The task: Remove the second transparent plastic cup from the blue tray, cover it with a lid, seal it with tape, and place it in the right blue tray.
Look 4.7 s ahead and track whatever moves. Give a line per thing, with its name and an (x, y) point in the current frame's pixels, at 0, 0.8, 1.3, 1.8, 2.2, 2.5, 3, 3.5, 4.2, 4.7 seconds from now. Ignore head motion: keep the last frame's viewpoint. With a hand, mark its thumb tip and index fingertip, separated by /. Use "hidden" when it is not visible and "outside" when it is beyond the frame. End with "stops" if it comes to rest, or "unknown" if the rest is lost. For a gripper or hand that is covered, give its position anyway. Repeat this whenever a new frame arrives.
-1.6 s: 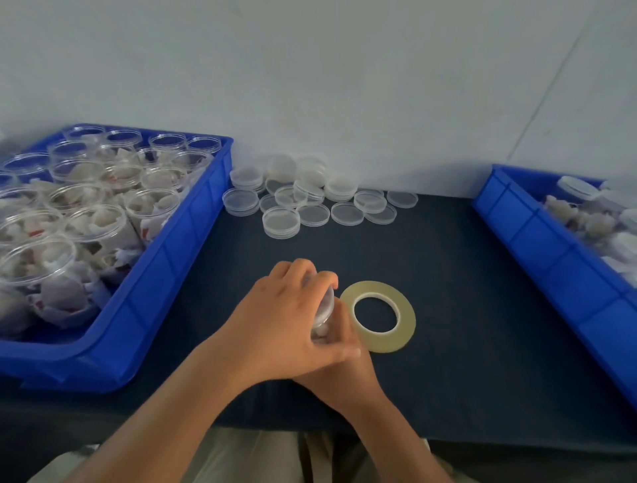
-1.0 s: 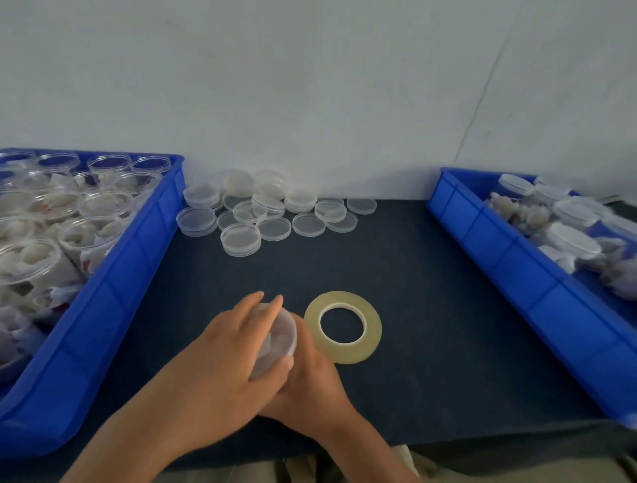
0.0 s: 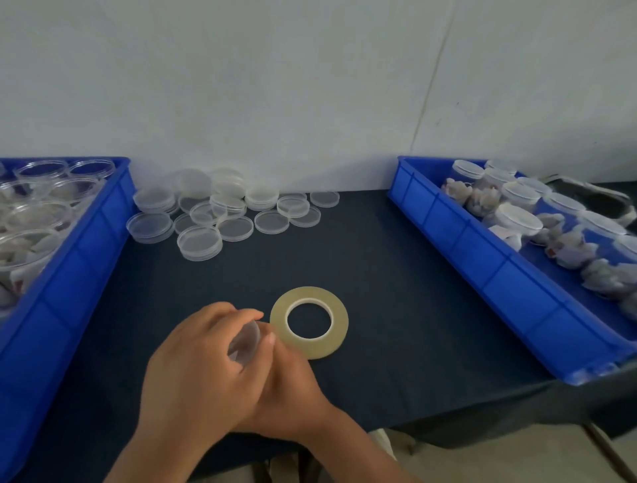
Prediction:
clear plastic cup with tea bags: (245, 359) (183, 386) (183, 386) (183, 386) (183, 386) (183, 386) (183, 386) (200, 383) (188, 392) (190, 404)
round translucent lid: (239, 341) (179, 346) (179, 346) (179, 346) (179, 346) (179, 346) (179, 346) (211, 328) (203, 339) (202, 344)
yellowish tape roll: (309, 322) (309, 322) (308, 329) (297, 355) (301, 359) (283, 397) (291, 357) (277, 344) hidden hidden
left hand: (274, 329)/(259, 317) (259, 355)/(244, 301) (242, 333)/(216, 275) (267, 354)/(265, 329) (260, 363)/(255, 363) (268, 371)/(251, 371) (218, 360)/(203, 345) (228, 322)/(204, 282) (252, 340)/(213, 290) (225, 330)/(219, 303)
right hand: (215, 389)/(232, 328) (266, 377)/(285, 300) (309, 344)/(318, 349) (293, 397)/(295, 378) (285, 393)/(290, 348) (273, 397)/(251, 351) (290, 364)/(278, 374) (265, 335)/(269, 360) (261, 332)/(260, 356) (260, 340)/(248, 340)

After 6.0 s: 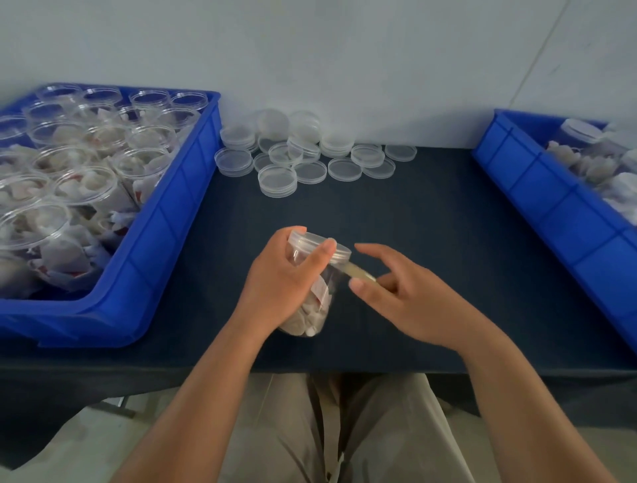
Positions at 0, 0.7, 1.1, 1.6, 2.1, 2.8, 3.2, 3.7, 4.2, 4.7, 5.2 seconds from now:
clear plastic cup with tea bags: (311, 289) (307, 294) (311, 291) (306, 295) (306, 290) (299, 299) (306, 295) (302, 304) (318, 294) (307, 302) (317, 314)
round translucent lid: (320, 246) (323, 253) (318, 250) (322, 255) (315, 252) (310, 257) (312, 257) (313, 260) (328, 267) (307, 252) (319, 259)
yellowish tape roll: (360, 276) (367, 267) (366, 276) (371, 266) (374, 263) (359, 270) (361, 283) (366, 273) (379, 271) (379, 266) (374, 271)
left hand: (331, 240)/(310, 226) (302, 229)/(314, 233) (336, 252)/(306, 228) (311, 236)/(317, 243) (342, 260)/(303, 225) (301, 233)/(321, 253) (351, 272)/(301, 227) (299, 237)/(313, 231) (360, 296)/(323, 250) (334, 265)/(300, 215) (320, 249)/(310, 219)
right hand: (354, 278)/(352, 249) (343, 264)/(335, 245) (341, 276)/(345, 242) (354, 264)/(343, 239) (339, 265)/(330, 248) (339, 268)/(324, 244) (336, 277)/(329, 247) (350, 276)/(339, 275) (366, 271)/(357, 289) (346, 289)/(336, 263) (330, 259)/(324, 236)

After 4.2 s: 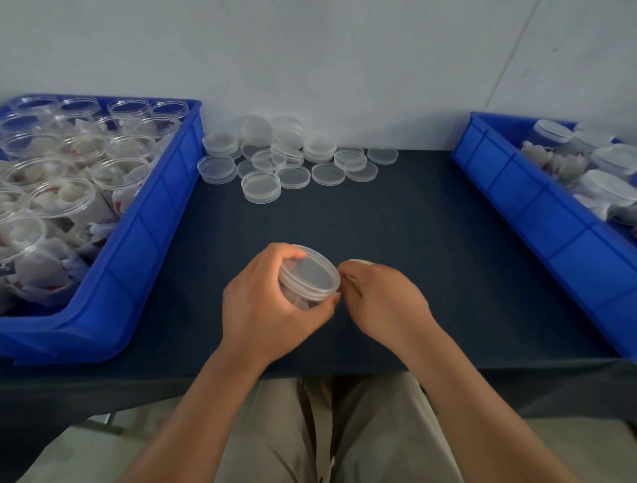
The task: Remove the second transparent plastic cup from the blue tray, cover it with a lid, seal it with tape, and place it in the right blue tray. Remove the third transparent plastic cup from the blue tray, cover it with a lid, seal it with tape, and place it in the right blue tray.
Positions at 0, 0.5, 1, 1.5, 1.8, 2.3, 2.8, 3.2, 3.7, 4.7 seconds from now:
clear plastic cup with tea bags: (300, 298) (286, 305) (298, 317) (331, 317) (331, 318) (628, 109) outside (605, 197) (573, 168) (573, 168)
round translucent lid: (309, 271) (285, 256) (298, 262) (339, 261) (340, 261) outside outside (619, 182) (578, 152) (578, 152)
left hand: (341, 298)/(304, 254) (313, 269)/(279, 220) (297, 253)/(289, 224) (324, 251)/(325, 218) (324, 250)/(326, 215) (305, 187)/(298, 178) (263, 263)/(260, 248) (263, 275)/(266, 257) (264, 294)/(271, 286) (64, 206)/(66, 214)
right hand: (348, 273)/(340, 291) (331, 292)/(320, 266) (310, 262)/(304, 240) (365, 274)/(343, 252) (366, 280)/(342, 254) (517, 173)/(555, 126) (612, 228)/outside (586, 220)/(632, 201) (567, 155)/(605, 146) (310, 297)/(317, 318)

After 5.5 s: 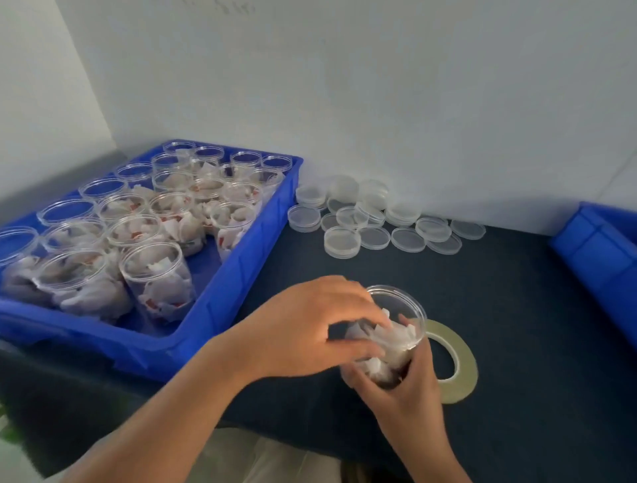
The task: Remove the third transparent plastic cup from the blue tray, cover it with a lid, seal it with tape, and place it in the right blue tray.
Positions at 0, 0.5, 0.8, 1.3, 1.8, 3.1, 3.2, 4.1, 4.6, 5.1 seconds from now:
yellowish tape roll: (439, 361) (439, 361) (439, 361) (439, 361) (439, 361) (439, 361) (439, 361) (439, 361) (439, 342) (444, 359)
clear plastic cup with tea bags: (386, 341) (369, 346) (369, 344) (362, 365) (381, 370) (379, 380) (376, 381) (370, 339) stops
round translucent lid: (341, 239) (343, 238) (337, 229) (344, 330) (373, 348) (369, 357) (367, 357) (369, 314) stops
left hand: (379, 341)/(390, 324) (363, 250)/(327, 239) (350, 252)/(329, 211) (330, 368)/(355, 324) (427, 385)/(393, 314) (405, 372)/(382, 329) (398, 378)/(386, 332) (386, 382)/(369, 296) (383, 355)/(380, 284) (443, 369)/(436, 354)
right hand: (341, 378)/(389, 317) (329, 395)/(378, 327) (329, 392)/(375, 324) (326, 399)/(365, 332) (325, 389)/(355, 340) (326, 407)/(349, 341) (331, 404)/(356, 340) (364, 400)/(390, 321) (431, 356)/(439, 360) (448, 390)/(433, 388)

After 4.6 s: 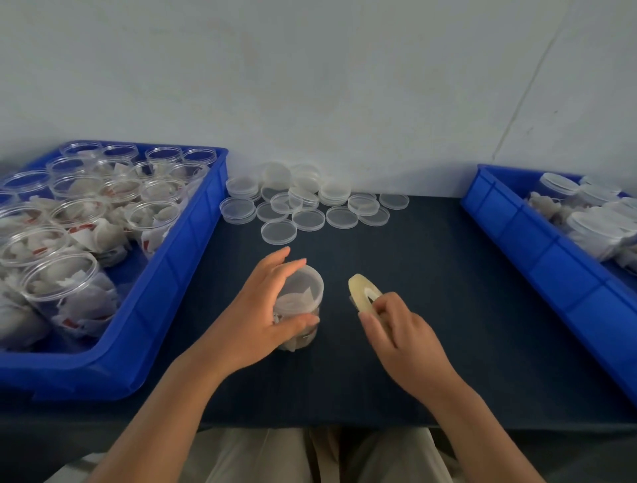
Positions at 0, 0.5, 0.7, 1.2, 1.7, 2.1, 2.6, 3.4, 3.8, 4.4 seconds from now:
yellowish tape roll: (370, 303) (369, 315) (364, 329) (366, 315) (357, 327) (356, 323) (358, 323) (363, 323) (347, 328) (347, 316)
clear plastic cup with tea bags: (297, 312) (297, 312) (297, 312) (297, 312) (300, 329) (300, 329) (287, 350) (303, 348) (297, 349) (291, 350)
round translucent lid: (295, 287) (295, 287) (295, 287) (295, 287) (306, 292) (305, 294) (296, 306) (315, 306) (303, 308) (302, 306)
left hand: (316, 322)/(308, 259) (360, 320)/(353, 309) (346, 322)/(344, 326) (294, 316)/(241, 263) (302, 290)/(284, 250) (331, 311)/(292, 261) (296, 302)/(291, 271) (285, 291)/(296, 279) (319, 307)/(280, 269) (277, 288)/(296, 297)
right hand: (361, 315)/(371, 318) (368, 338)/(360, 341) (343, 358)/(353, 334) (352, 332)/(338, 334) (333, 317)/(325, 327) (332, 312)/(324, 322) (346, 318)/(331, 308) (340, 315)/(332, 300) (327, 326)/(326, 307) (329, 315)/(319, 288)

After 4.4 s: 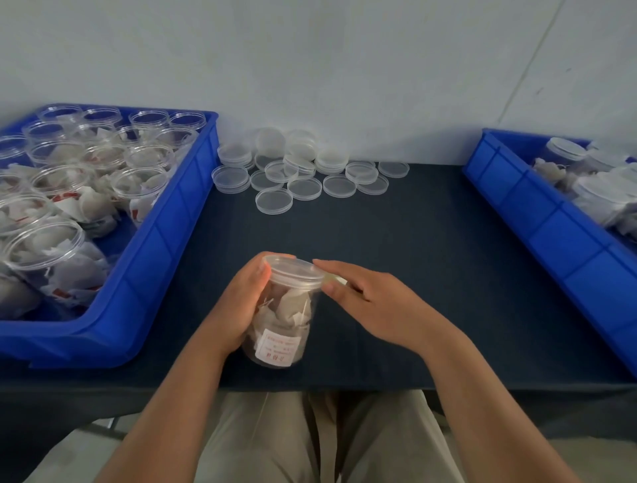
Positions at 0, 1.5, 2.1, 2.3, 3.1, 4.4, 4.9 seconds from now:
yellowish tape roll: (343, 284) (335, 295) (330, 283) (336, 277) (383, 277) (367, 283) (367, 283)
clear plastic cup with tea bags: (285, 315) (273, 312) (267, 318) (270, 316) (313, 357) (344, 328) (629, 181)
round translucent lid: (296, 270) (285, 272) (271, 270) (276, 269) (326, 302) (346, 278) outside
left hand: (271, 255)/(291, 266) (288, 271)/(280, 239) (271, 270)/(274, 251) (281, 272)/(279, 245) (339, 331)/(335, 275) (331, 271)/(342, 239) (294, 251)/(315, 237)
right hand: (326, 282)/(314, 255) (313, 293)/(307, 272) (318, 293)/(307, 292) (323, 286)/(317, 299) (347, 284)/(345, 285) (343, 323)/(347, 248) (605, 175)/outside

